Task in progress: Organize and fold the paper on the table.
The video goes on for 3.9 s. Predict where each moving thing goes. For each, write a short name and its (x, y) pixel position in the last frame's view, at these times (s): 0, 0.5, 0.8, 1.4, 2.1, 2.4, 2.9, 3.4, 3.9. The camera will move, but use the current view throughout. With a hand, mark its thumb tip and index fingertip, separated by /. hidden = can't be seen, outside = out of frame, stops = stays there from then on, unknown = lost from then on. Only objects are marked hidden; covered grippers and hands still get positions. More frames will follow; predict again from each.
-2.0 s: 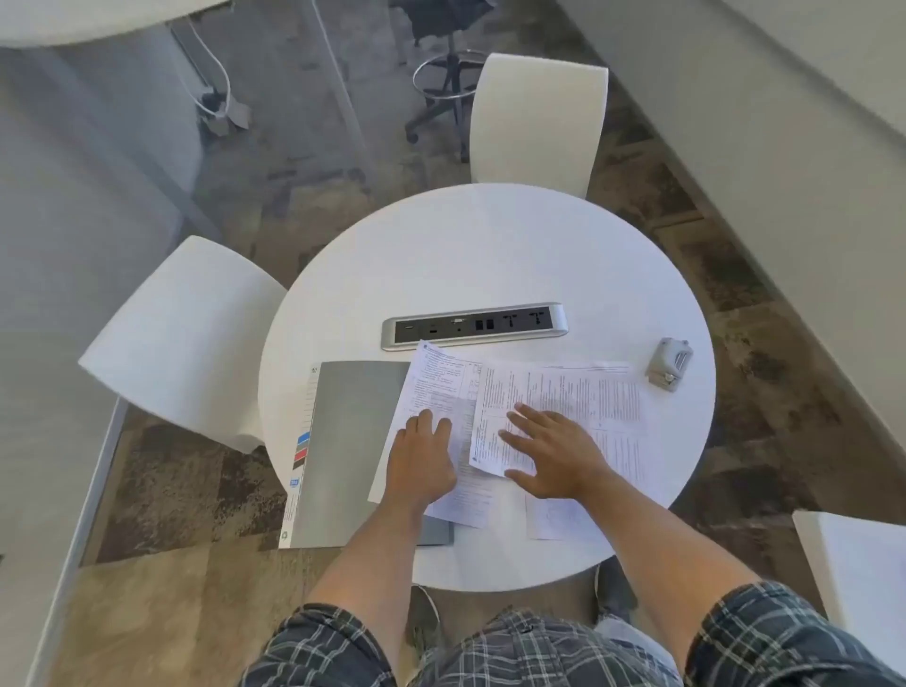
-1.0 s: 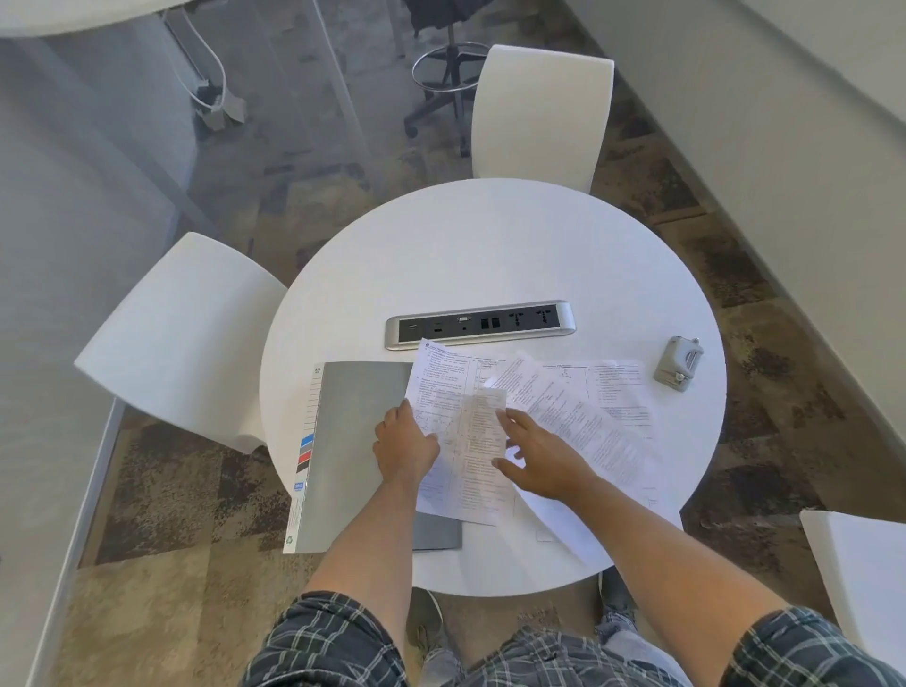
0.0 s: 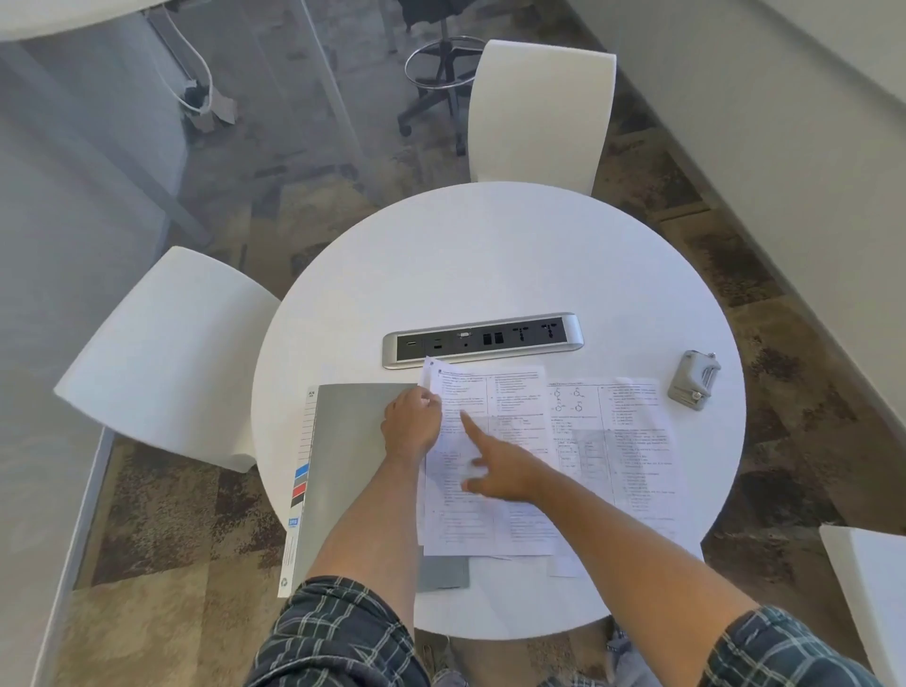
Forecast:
printed paper sheet: (433, 451) (426, 485) (410, 495) (497, 325) hidden hidden hidden hidden hidden
printed paper sheet: (488, 456) (494, 469) (485, 466) (505, 441) (523, 448) (486, 477) (473, 491) (462, 488) (470, 486)
printed paper with diagrams: (617, 467) (617, 467) (617, 467) (617, 467) (617, 467) (617, 467) (650, 526) (640, 520) (640, 505)
left hand: (432, 400)/(435, 401) (438, 425)/(431, 404) (424, 435)/(425, 421) (475, 417)/(462, 387) (479, 458)/(476, 453) (448, 467)/(448, 461) (438, 485)/(440, 477) (420, 480)/(425, 469) (432, 479)/(408, 423)
right hand: (460, 488)/(461, 409) (479, 498)/(465, 428) (503, 441)/(533, 400) (526, 413)/(533, 392) (552, 448)/(555, 436) (556, 480)/(575, 468) (539, 533)/(563, 459) (543, 517)/(570, 459) (581, 489)/(573, 471)

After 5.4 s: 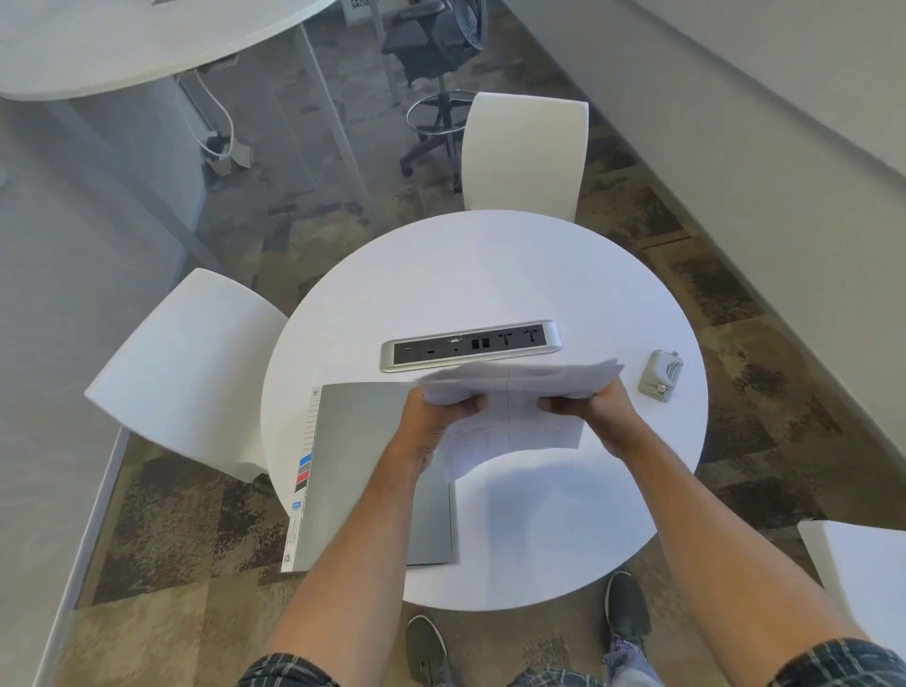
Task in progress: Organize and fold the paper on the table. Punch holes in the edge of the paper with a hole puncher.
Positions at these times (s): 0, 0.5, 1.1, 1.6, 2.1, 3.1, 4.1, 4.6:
printed paper with diagrams: (515, 414) (531, 450) (531, 448) (537, 468) stops
left hand: (488, 406)/(476, 386) (479, 446)/(485, 437) (472, 443)/(481, 444) (478, 467)/(474, 459) (472, 471)/(471, 463) (577, 411)/(575, 401) (653, 406)/(653, 388) (644, 416)/(643, 406)
right hand: (545, 409)/(543, 381) (565, 440)/(556, 436) (570, 427)/(570, 425) (587, 455)/(580, 447) (597, 459)/(596, 444) (620, 392)/(632, 384) (651, 390)/(659, 373) (644, 399)/(652, 387)

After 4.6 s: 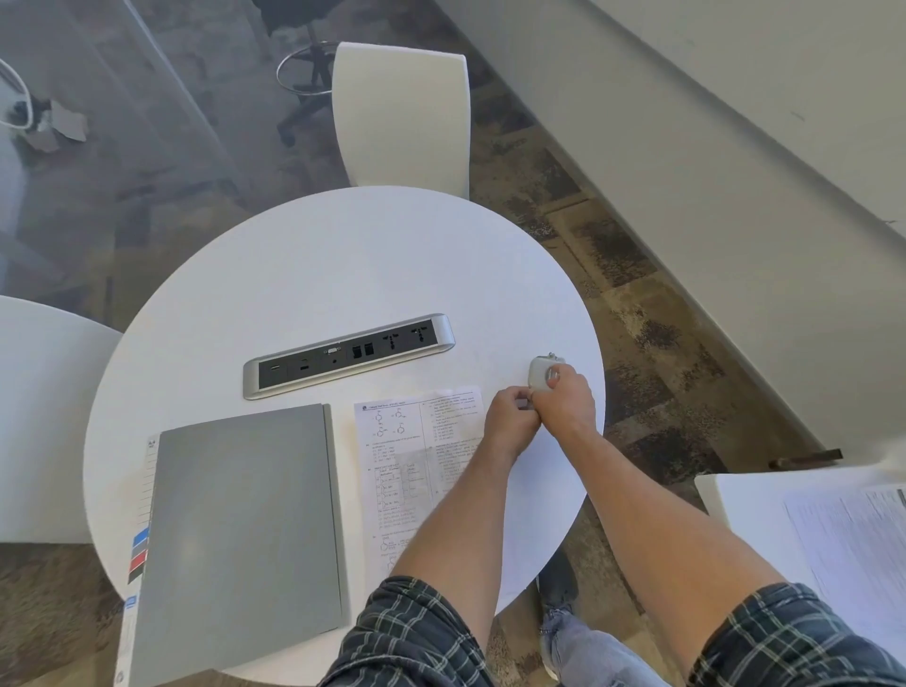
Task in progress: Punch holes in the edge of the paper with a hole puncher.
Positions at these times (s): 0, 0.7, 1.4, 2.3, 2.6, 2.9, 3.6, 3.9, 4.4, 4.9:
gray hole puncher: (544, 377) (491, 426) (440, 498) (453, 459) (478, 457) (478, 463) (476, 466) (474, 467) (473, 468) (499, 459)
left hand: (539, 416)/(539, 403) (496, 437)/(479, 437) (432, 490)/(422, 472) (390, 477)/(383, 479) (387, 491)/(353, 481) (386, 493)/(362, 504) (403, 472)/(377, 492) (399, 473)/(356, 466) (396, 445)/(347, 410) (360, 487)/(364, 481)
right hand: (539, 396)/(547, 380) (505, 412)/(506, 401) (426, 480)/(438, 499) (451, 464)/(457, 467) (475, 458)/(485, 465) (465, 463)/(484, 474) (464, 467)/(482, 480) (464, 468)/(482, 482) (459, 465)/(479, 475) (495, 461)/(504, 470)

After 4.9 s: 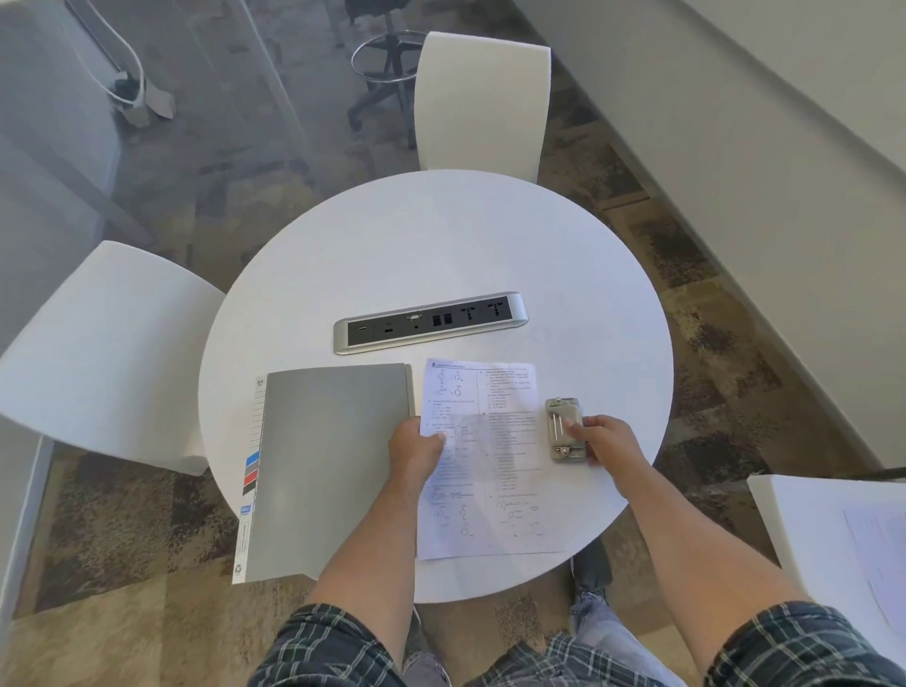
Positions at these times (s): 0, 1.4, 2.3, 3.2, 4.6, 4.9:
printed paper with diagrams: (487, 458) (493, 455) (507, 453) stops
left hand: (440, 439)/(444, 434) (445, 436)/(446, 431) (459, 435)/(460, 432) (452, 431)/(457, 429) (459, 435)/(459, 434) (459, 435)/(459, 434)
right hand: (566, 429)/(573, 439) (569, 417)/(581, 440) (566, 417)/(582, 435) (561, 419)/(582, 440) (563, 425)/(603, 440) (561, 421)/(598, 427)

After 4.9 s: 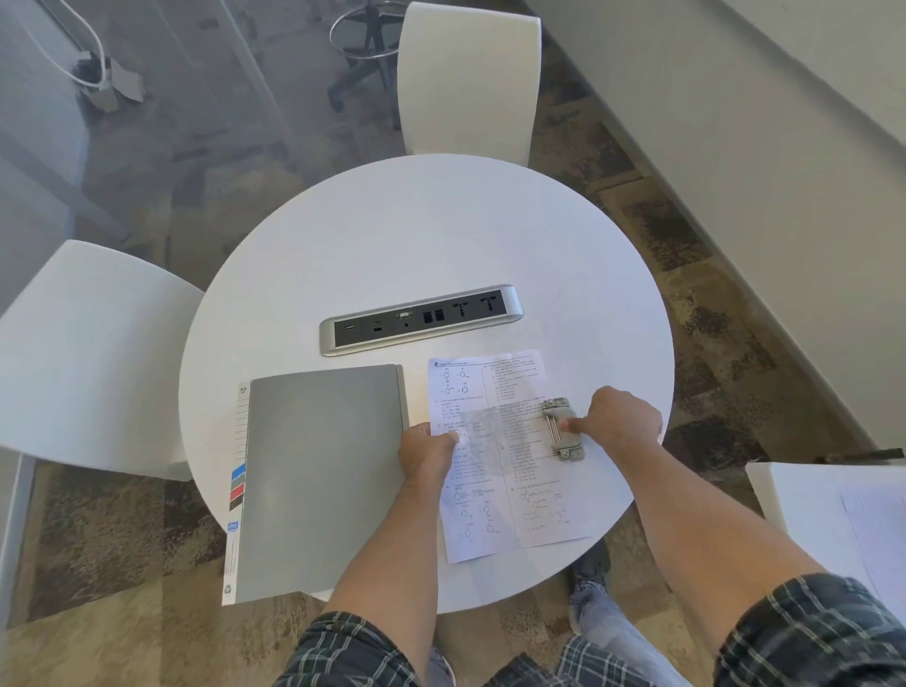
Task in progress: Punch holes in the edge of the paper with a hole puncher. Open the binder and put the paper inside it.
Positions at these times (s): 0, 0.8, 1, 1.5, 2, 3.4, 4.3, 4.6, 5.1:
printed paper with diagrams: (504, 452) (489, 462) (488, 464) (504, 450) (494, 451) (494, 444) (501, 438) (502, 436) (494, 440)
gray hole puncher: (563, 429) (577, 422) stops
gray ring binder: (320, 479) (320, 479) (320, 479) (320, 479) (320, 479) (332, 464) (363, 474) (328, 472) (333, 460)
left hand: (454, 438)/(454, 438) (439, 450)/(439, 447) (439, 453)/(439, 449) (455, 437)/(455, 436) (465, 429)/(449, 437) (408, 525)/(423, 466) (340, 491)/(350, 451) (184, 524)/(163, 503) (131, 568)/(80, 546)
right hand: (559, 422)/(598, 426) (577, 411)/(608, 433) (584, 407)/(613, 427) (463, 434)/(480, 420) (464, 450)/(461, 429) (473, 458)/(462, 416) (468, 466)/(444, 441) (466, 472)/(446, 449) (446, 442)/(440, 436)

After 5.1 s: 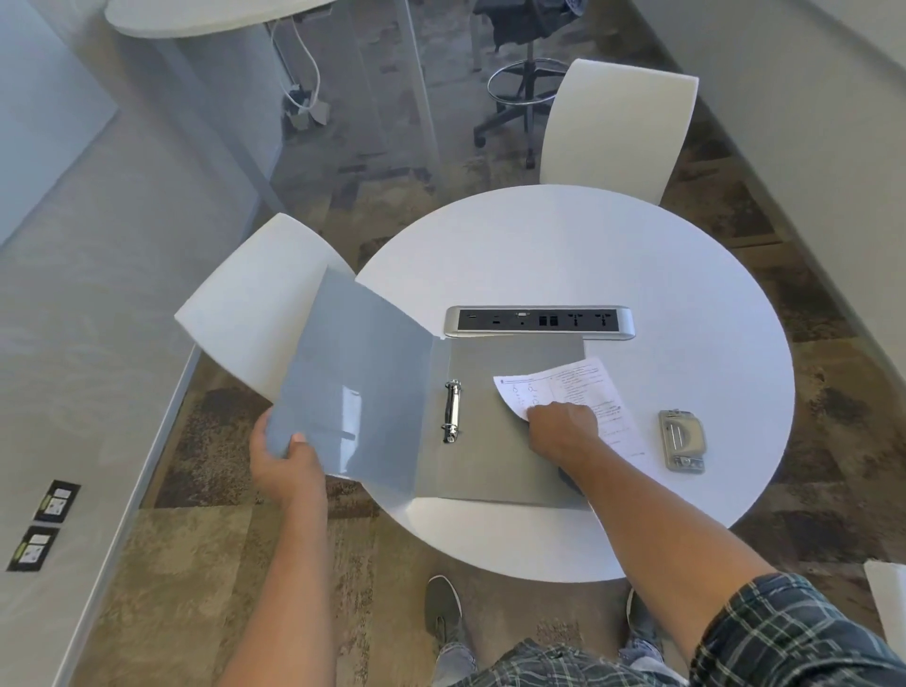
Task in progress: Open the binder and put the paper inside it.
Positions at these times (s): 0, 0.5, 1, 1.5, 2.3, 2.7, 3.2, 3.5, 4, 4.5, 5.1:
printed paper with diagrams: (587, 439) (593, 462) (586, 466) (586, 466) (586, 466) (586, 466) (586, 466) (586, 466) (578, 465) (578, 468) (580, 436)
gray ring binder: (444, 415) (475, 432) (472, 431) (470, 433) (469, 431) (470, 432) (471, 434) (471, 432) stops
left hand: (299, 441)/(272, 415) (323, 493)/(291, 477) (427, 467)/(437, 426) (473, 455)/(473, 427) (490, 452)/(482, 445) (487, 451)/(482, 447) (482, 454)/(479, 449) (479, 457)/(479, 443) (511, 475)/(513, 475) (531, 482)/(518, 478) (516, 439)/(501, 433)
right hand: (547, 423)/(540, 420) (546, 438)/(550, 396) (503, 441)/(550, 406) (520, 457)/(511, 429) (492, 444)/(491, 440) (495, 442)/(493, 441) (499, 444)/(499, 441) (511, 442)/(493, 439) (565, 441)/(578, 407) (631, 444)/(649, 437) (635, 404)/(632, 404)

